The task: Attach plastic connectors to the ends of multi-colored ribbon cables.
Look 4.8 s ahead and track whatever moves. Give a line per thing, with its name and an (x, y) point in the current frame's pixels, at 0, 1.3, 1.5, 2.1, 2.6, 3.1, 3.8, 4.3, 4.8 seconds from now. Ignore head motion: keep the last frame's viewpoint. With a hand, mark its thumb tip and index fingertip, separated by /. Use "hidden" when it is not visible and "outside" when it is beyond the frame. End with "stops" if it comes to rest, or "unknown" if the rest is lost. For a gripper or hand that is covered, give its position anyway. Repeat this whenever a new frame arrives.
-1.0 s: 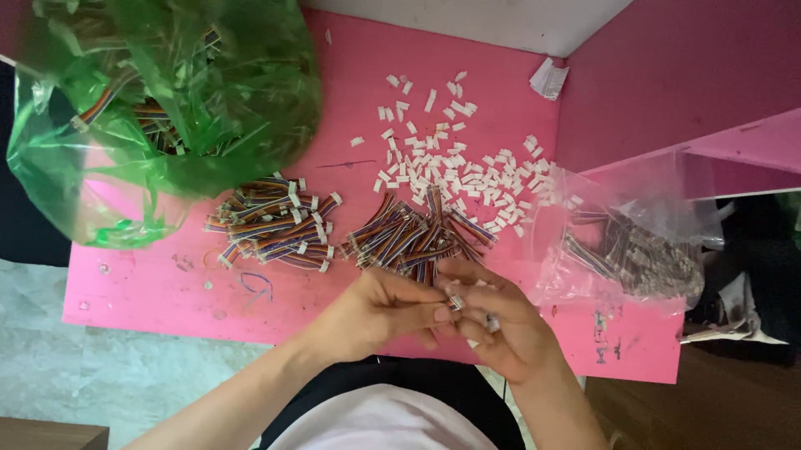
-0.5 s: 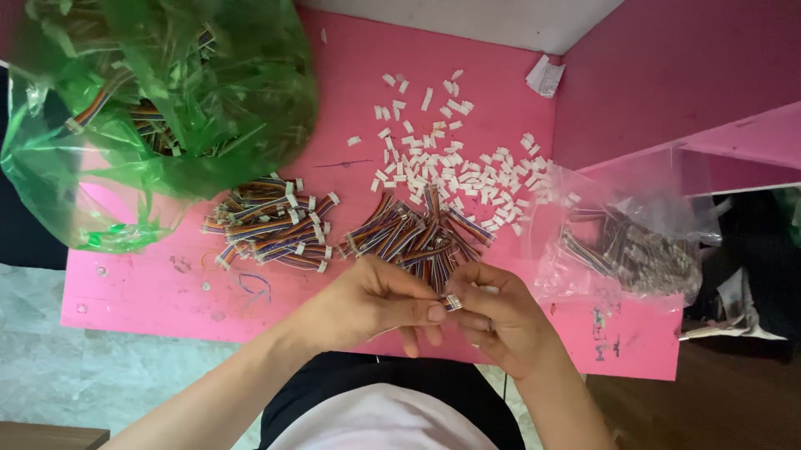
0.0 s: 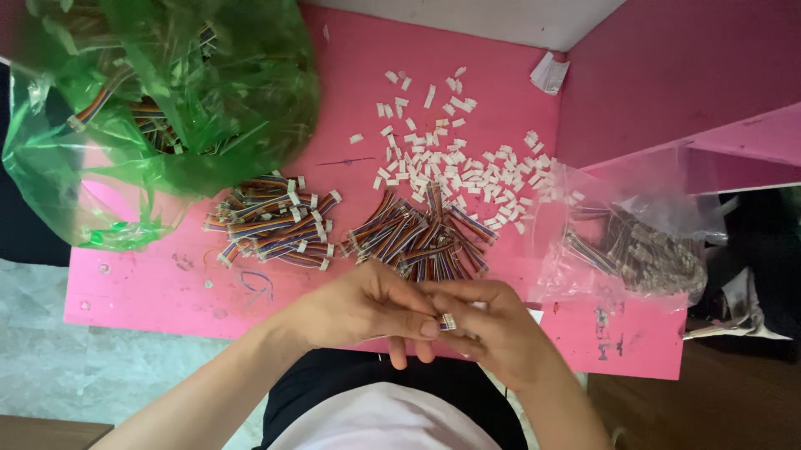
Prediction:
multi-colored ribbon cable: (416, 316) (384, 306) (382, 307) (382, 307) (381, 314) (380, 311) (388, 310) (384, 309) (397, 294)
left hand: (429, 328)/(438, 338) (416, 308)/(412, 319) (414, 305)/(412, 317) (415, 305)/(417, 316) (414, 313)/(416, 324) (414, 309)/(413, 320) (417, 317)/(411, 319) (417, 306)/(413, 316) (413, 310)/(416, 315)
right hand: (444, 306)/(422, 295) (452, 303)/(439, 289) stops

